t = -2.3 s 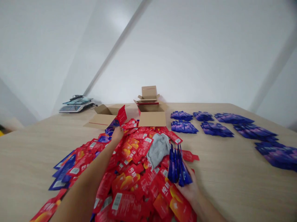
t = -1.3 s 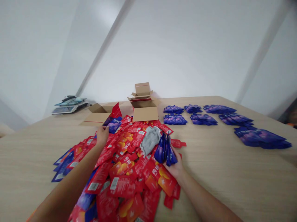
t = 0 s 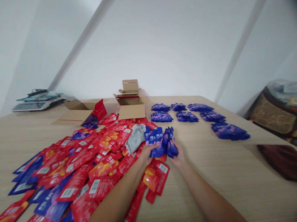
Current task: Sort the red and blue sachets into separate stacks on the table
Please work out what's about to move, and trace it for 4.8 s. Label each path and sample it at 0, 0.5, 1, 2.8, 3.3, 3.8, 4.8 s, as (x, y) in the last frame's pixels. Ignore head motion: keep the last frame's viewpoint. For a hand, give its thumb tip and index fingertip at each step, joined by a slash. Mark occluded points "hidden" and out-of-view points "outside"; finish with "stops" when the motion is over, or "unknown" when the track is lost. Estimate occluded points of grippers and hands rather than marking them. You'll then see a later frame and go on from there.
bunch of blue sachets: (162, 143) (162, 144) (161, 145) (182, 147) (185, 143) (182, 143) (177, 145)
left hand: (160, 145)/(159, 140) (159, 143)/(158, 139) (159, 141)/(159, 139) (178, 152)/(175, 145) (94, 130)/(93, 128) (82, 138)/(74, 136) unknown
right hand: (170, 140)/(169, 138) (168, 142)/(169, 142) (167, 142)/(164, 139) (177, 154)/(178, 146) (181, 148)/(181, 143) (179, 148)/(179, 143) (177, 147)/(174, 143)

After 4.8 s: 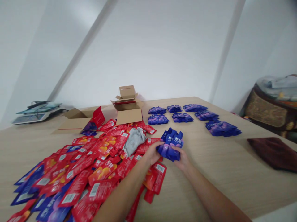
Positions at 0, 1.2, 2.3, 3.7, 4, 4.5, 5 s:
bunch of blue sachets: (171, 145) (165, 147) (167, 147) (168, 147) (172, 141) (179, 150) (178, 147)
right hand: (171, 147)/(168, 143) (169, 147)/(169, 146) (175, 140)/(172, 140) (170, 140)/(167, 140) (173, 140)/(172, 138) (180, 158)/(179, 147) (181, 154)/(180, 136)

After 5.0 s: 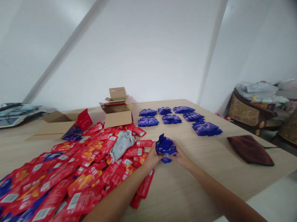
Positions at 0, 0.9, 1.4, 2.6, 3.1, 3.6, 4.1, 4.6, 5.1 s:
bunch of blue sachets: (166, 148) (169, 137) (178, 130) stops
left hand: (166, 155)/(163, 143) (174, 137)/(172, 132) unknown
right hand: (167, 155)/(168, 138) (169, 133)/(172, 131) (178, 125)/(179, 124) (186, 128)/(184, 126) (179, 133)/(177, 128) (178, 132)/(175, 129) (180, 130)/(180, 125) (183, 130)/(182, 128) (185, 131)/(182, 128)

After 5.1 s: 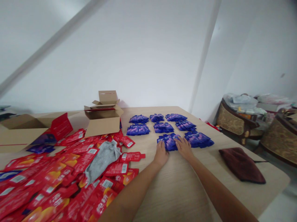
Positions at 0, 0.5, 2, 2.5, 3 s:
right hand: (177, 143)/(174, 139) (176, 145)/(173, 141) (131, 168)/(129, 160) (128, 169)/(125, 162) (130, 166)/(128, 157)

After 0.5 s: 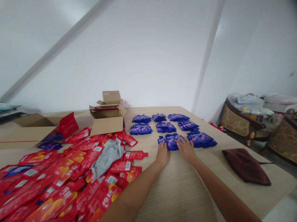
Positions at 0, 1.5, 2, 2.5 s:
right hand: (179, 144)/(176, 141) (135, 165)/(132, 158) (132, 167)/(129, 160) (133, 164)/(132, 155)

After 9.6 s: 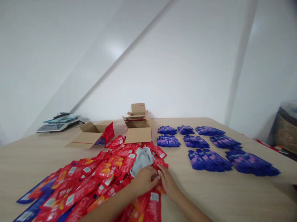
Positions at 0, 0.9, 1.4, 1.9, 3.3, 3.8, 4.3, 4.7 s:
open cardboard box: (139, 131) (129, 126) (123, 127) (123, 129) stops
grey cloth: (142, 160) (142, 160) (142, 160) (142, 169) (95, 151) stops
few blue sachets: hidden (143, 137) (143, 137) (143, 137) (143, 138) (141, 140) (139, 141) (137, 132)
left hand: (158, 178)/(160, 176) (137, 131)/(140, 130) (134, 131)/(135, 128) (156, 161)/(156, 151) (140, 140)/(138, 138) unknown
right hand: (159, 172)/(156, 166) (159, 173)/(156, 170) (160, 171)/(156, 169) (162, 170)/(158, 167) (162, 173)/(158, 169) (161, 171)/(157, 168) (162, 161)/(162, 154) (141, 156)/(143, 150)

